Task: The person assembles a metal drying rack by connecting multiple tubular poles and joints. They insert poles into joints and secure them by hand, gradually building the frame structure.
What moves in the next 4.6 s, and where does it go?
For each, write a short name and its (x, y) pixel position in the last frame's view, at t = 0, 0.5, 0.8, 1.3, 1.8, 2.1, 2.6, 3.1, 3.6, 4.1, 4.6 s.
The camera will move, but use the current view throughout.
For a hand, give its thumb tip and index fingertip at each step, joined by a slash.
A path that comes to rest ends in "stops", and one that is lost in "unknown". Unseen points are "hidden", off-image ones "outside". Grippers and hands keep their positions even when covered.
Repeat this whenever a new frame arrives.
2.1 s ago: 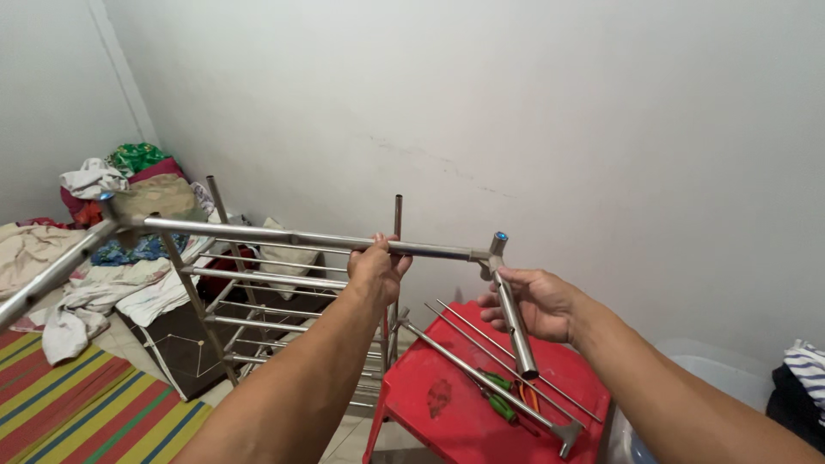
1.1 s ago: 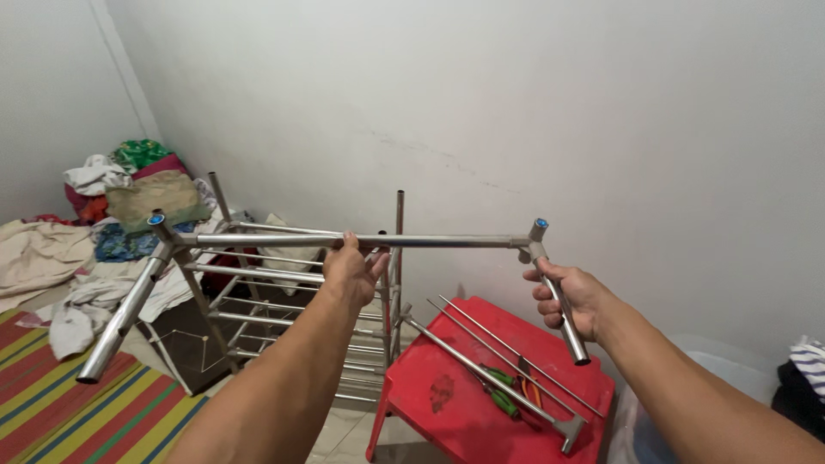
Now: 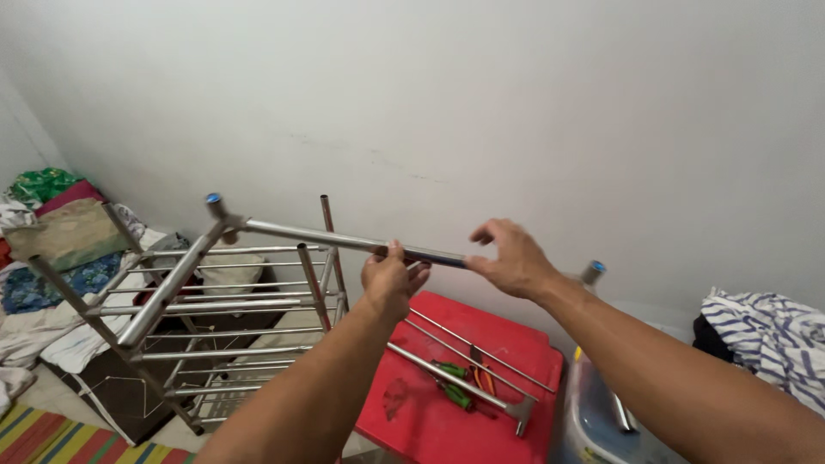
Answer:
U-shaped metal tube frame with blue-capped joints: (412, 254) (447, 246) (449, 248) (455, 249) (475, 244) (484, 243) (495, 241) (478, 271) (480, 295) (493, 284) (512, 242)
straight metal pole with a joint at each end: (445, 375) (445, 375) (445, 375) (445, 375) (445, 375) (445, 375) (445, 375) (445, 375) (430, 361) (434, 347) (425, 297)
left hand: (394, 241)/(400, 249) (422, 231)/(423, 240) (419, 235)/(420, 241) (425, 238)/(427, 245) (442, 231)/(447, 239) (459, 234)/(457, 242) (431, 302)/(436, 308) (415, 340)/(413, 346) (422, 350)/(422, 358) (424, 338)/(427, 340) (423, 288)/(427, 296)
right hand: (470, 258)/(478, 239) (461, 258)/(470, 255) (466, 258)/(474, 258) (475, 258)/(482, 259) (486, 255)/(496, 260) (483, 255)/(493, 259) (480, 238)/(487, 249) (468, 266)/(472, 278) (472, 291)/(474, 302) (483, 277)/(485, 289) (501, 232)/(503, 248)

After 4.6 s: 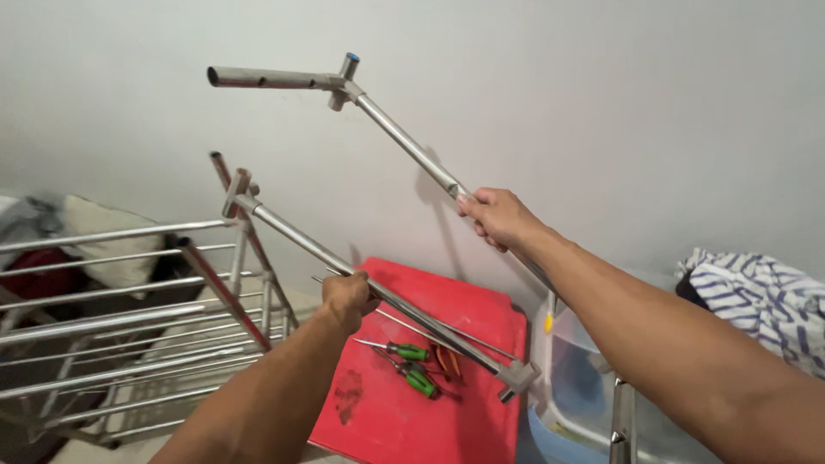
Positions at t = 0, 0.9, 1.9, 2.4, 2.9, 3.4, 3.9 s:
U-shaped metal tube frame with blue-capped joints: (474, 209) (444, 120) (366, 113) (360, 114) (353, 106) (348, 97) (343, 100)
straight metal pole with a joint at each end: (367, 284) (261, 242) (158, 262) (161, 281) (146, 292) (110, 308) (95, 308)
left hand: (365, 271)/(371, 279) (225, 203)/(258, 219) (103, 211)/(138, 225) (103, 226)/(129, 235) (111, 230)/(124, 243) (79, 241)/(103, 255) (23, 254)/(58, 251)
right hand: (460, 197)/(462, 218) (429, 108)/(431, 146) (340, 100)/(353, 143) (333, 104)/(350, 146) (326, 95)/(349, 137) (322, 92)/(343, 128) (318, 93)/(339, 127)

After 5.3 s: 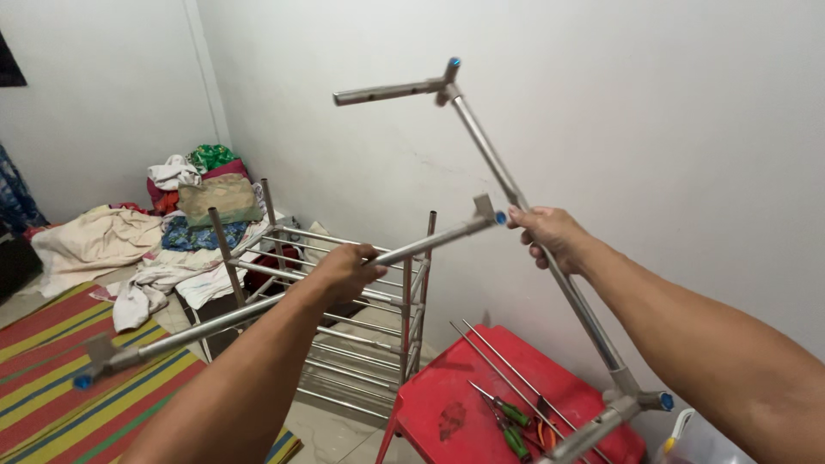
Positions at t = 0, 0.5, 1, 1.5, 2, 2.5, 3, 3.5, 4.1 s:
U-shaped metal tube frame with blue-capped joints: (528, 222) (531, 235) (534, 236) (539, 243) (547, 246) (541, 251) (556, 272) (554, 268) (568, 271)
straight metal pole with a joint at each end: (309, 294) (327, 284) (327, 251) (331, 232) (332, 233) (356, 270) (376, 274) (380, 279) (399, 276)
left hand: (385, 271)/(381, 265) (399, 283)/(393, 277) (384, 264)/(317, 218) (342, 219)/(330, 225) (336, 228)/(312, 222) (368, 242)/(357, 232) (385, 208)/(371, 201) (394, 160)/(382, 170) (407, 150)/(402, 141)
right hand: (510, 209)/(513, 230) (501, 240)/(512, 253) (512, 246)/(514, 254) (514, 243)/(513, 251) (531, 240)/(529, 249) (531, 254)/(531, 250) (532, 220)/(535, 226) (550, 184)/(546, 215) (567, 187)/(574, 224)

